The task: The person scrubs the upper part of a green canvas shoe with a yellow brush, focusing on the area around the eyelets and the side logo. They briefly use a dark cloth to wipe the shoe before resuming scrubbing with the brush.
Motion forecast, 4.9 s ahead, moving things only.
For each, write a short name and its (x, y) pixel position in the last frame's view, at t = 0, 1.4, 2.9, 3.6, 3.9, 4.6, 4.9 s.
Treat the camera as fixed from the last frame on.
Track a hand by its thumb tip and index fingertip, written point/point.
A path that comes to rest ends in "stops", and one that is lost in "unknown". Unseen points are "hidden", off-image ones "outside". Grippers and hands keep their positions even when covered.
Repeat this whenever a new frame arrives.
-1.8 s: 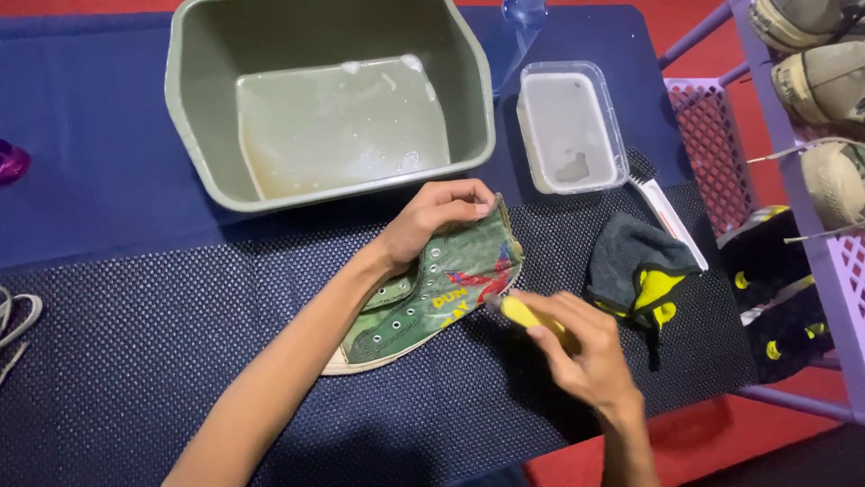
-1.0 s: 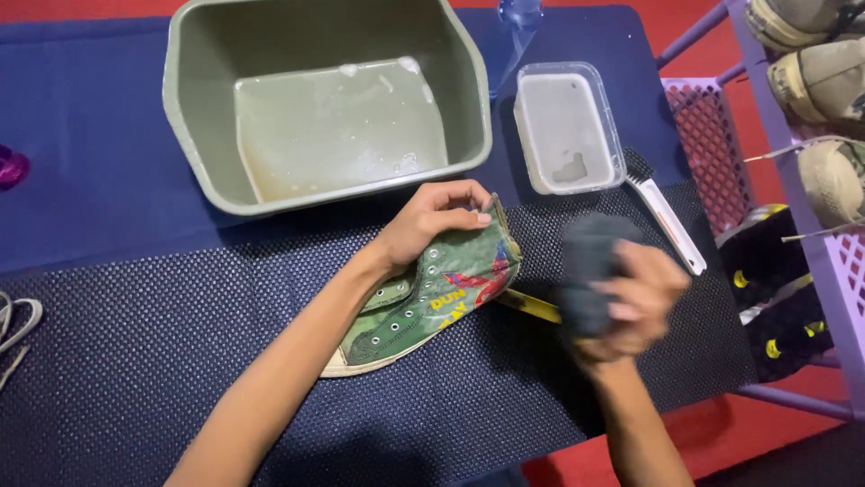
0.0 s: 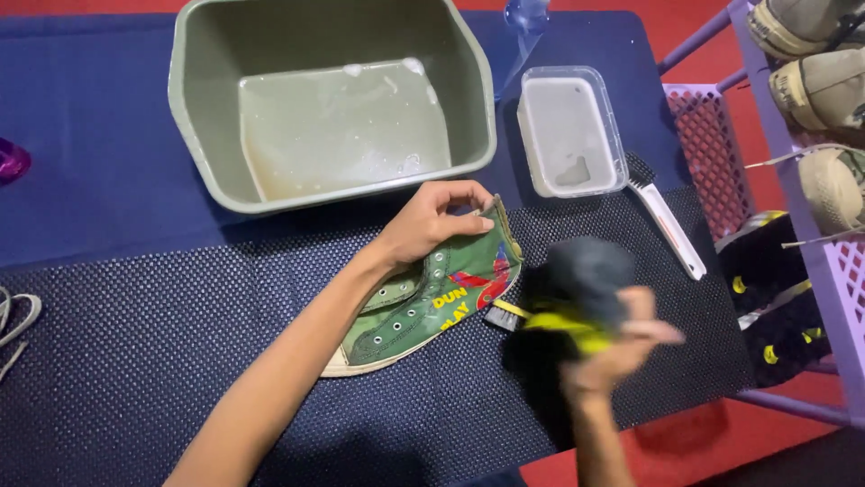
yellow brush: (527, 321) (527, 321) (527, 321) (527, 321) (531, 321) (537, 322) (580, 294)
dark gray and yellow cloth: (578, 295) (466, 320) (517, 247) (496, 273) (562, 302) (614, 271) (614, 271)
left hand: (492, 224)/(486, 221) (491, 220)/(488, 220) (482, 216)/(496, 218) (479, 207)/(484, 224) (488, 206)/(490, 222) (488, 217)/(492, 215) (488, 216)/(491, 219)
right hand: (666, 329)/(609, 313) (436, 353)/(423, 335) (504, 272)/(477, 244) (458, 300)/(441, 297) (614, 312)/(624, 299) (516, 323)/(518, 310) (558, 295)/(568, 282)

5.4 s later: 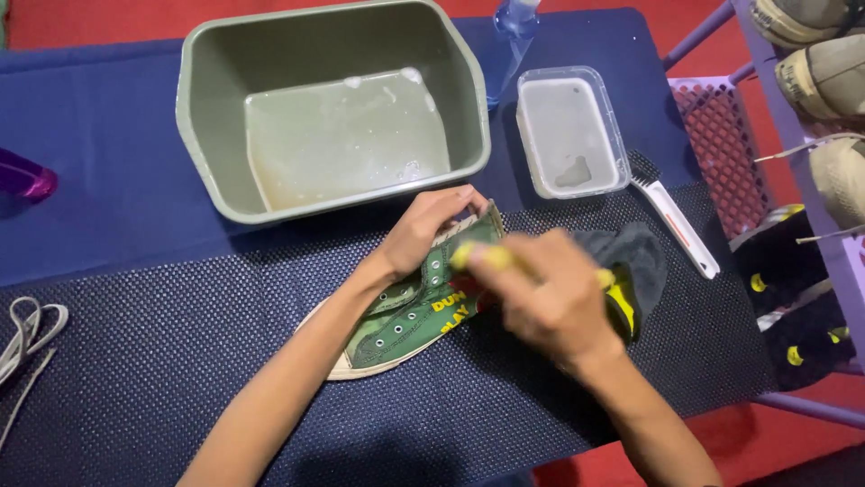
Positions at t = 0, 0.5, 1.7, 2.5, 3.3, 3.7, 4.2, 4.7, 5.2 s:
yellow brush: (527, 265) (512, 266) (502, 286) (519, 281) (502, 289) (526, 280) (516, 290) (542, 288) (537, 291)
left hand: (469, 191)/(489, 222) (471, 197)/(485, 224) (485, 217)/(488, 218) stops
right hand: (505, 266)/(471, 256) (498, 278)/(466, 262) (512, 289)/(470, 276) (530, 285)/(503, 275) (514, 299)/(487, 288) (531, 284)/(513, 272) (522, 296)/(509, 293) (541, 300)/(512, 289) (527, 299)/(517, 294)

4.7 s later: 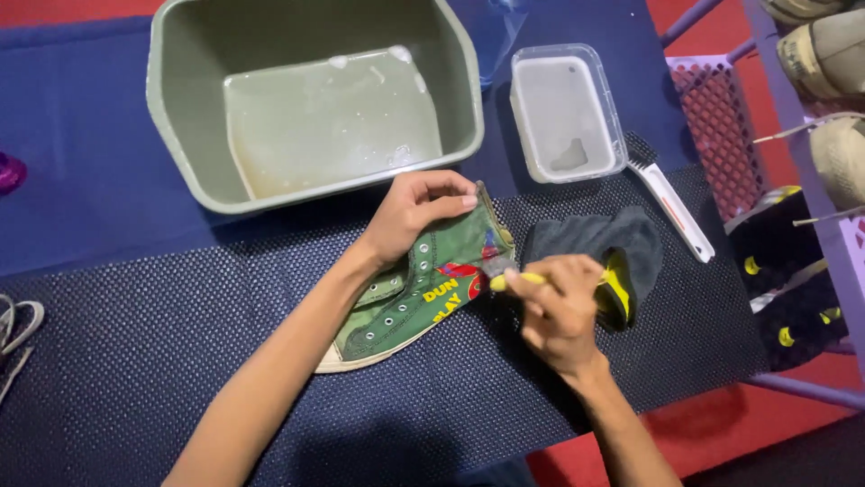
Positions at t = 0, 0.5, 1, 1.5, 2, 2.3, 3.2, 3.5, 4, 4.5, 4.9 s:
yellow brush: (538, 279) (535, 280) (545, 273) (555, 263) (555, 272) (550, 275) (550, 267) (549, 268) (493, 280) (615, 198) (625, 176)
right hand: (536, 288)/(506, 277) (522, 286)/(512, 282) (545, 277)/(533, 287) (547, 263)/(540, 257) (548, 273)/(545, 286) (538, 279)/(527, 274) (540, 296)/(513, 264) (538, 270)/(507, 258) (481, 281)/(465, 273) (600, 194)/(606, 169) (600, 168)/(594, 150)

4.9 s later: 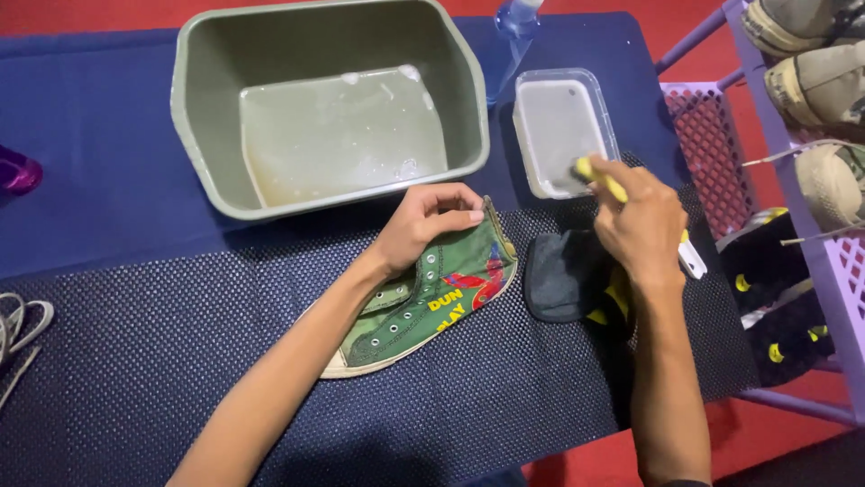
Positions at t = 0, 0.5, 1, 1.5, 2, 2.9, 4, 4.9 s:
yellow brush: (622, 193) (582, 227) (568, 219) (571, 228) (558, 246) (557, 263) (557, 285) (579, 275)
right hand: (598, 185)/(593, 167) (548, 233)/(525, 227) (521, 225)/(492, 222) (530, 237)/(490, 230) (500, 252)/(480, 257) (491, 275)/(485, 283) (511, 294)/(490, 298) (552, 280)/(519, 275)

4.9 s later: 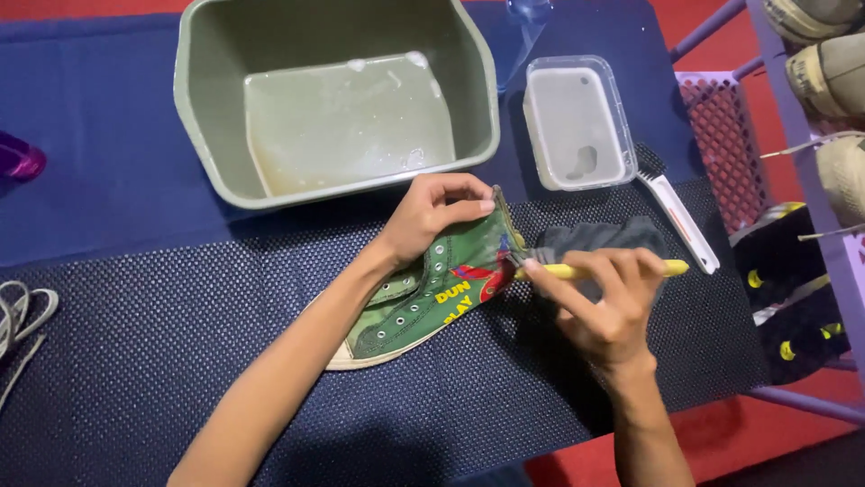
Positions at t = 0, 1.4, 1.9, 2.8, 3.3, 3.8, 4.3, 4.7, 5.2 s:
yellow brush: (592, 271) (582, 242) (545, 231) (554, 232) (575, 229) (550, 239) (541, 254) (535, 266) (536, 269)
left hand: (494, 207)/(500, 204) (493, 210)/(498, 207) (485, 190)/(496, 207) (479, 185)/(495, 214) (485, 193)/(494, 216) (490, 197)/(500, 212) (492, 198)/(501, 211) (490, 201)/(498, 212) (489, 204)/(497, 213)
right hand: (563, 276)/(529, 270) (541, 249)/(502, 248) (515, 239)/(472, 241) (533, 244)/(486, 224) (554, 238)/(502, 212) (522, 260)/(486, 230) (520, 268)/(477, 248) (510, 278)/(467, 265) (512, 281)/(466, 269)

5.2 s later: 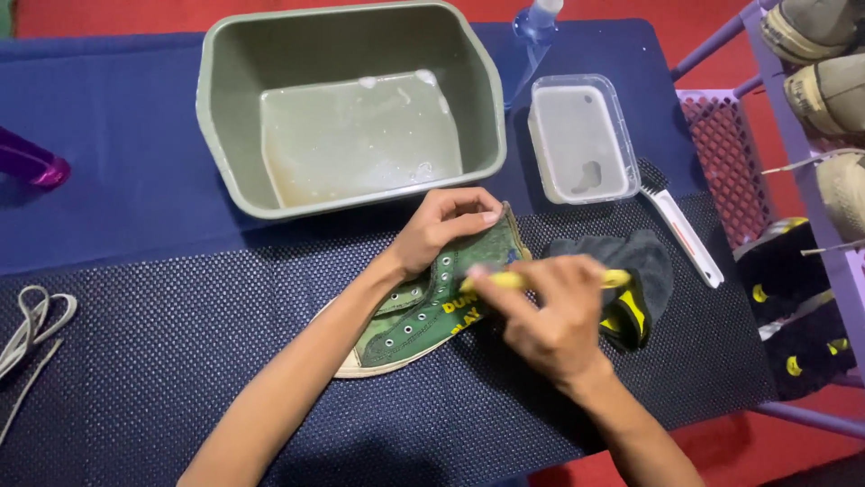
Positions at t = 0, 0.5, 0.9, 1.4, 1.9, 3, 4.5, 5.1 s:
yellow brush: (543, 280) (547, 281) (551, 291) (573, 299) (583, 295) (554, 289) (553, 289) (566, 280)
right hand: (520, 291)/(474, 278) (533, 291)/(488, 272) (536, 298)/(495, 283) (564, 313)/(532, 280) (572, 301)/(543, 283) (540, 291)/(548, 276) (541, 294)/(547, 282) (558, 283)/(563, 266)

